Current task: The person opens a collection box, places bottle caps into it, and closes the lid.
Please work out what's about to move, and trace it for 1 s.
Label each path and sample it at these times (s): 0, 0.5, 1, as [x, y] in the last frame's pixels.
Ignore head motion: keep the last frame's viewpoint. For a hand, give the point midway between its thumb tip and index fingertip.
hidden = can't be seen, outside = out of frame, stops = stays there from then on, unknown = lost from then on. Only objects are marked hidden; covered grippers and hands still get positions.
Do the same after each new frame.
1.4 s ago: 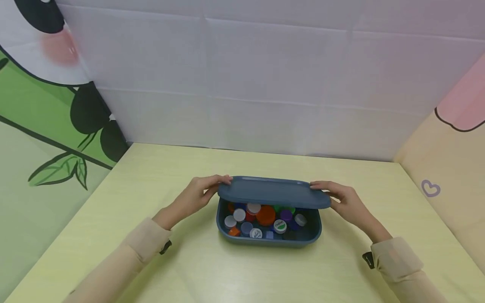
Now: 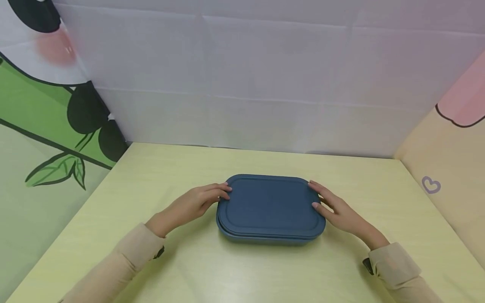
dark blue box lid: [271, 206] [268, 210] [265, 215]
right hand: [304, 194] [301, 199] [298, 211]

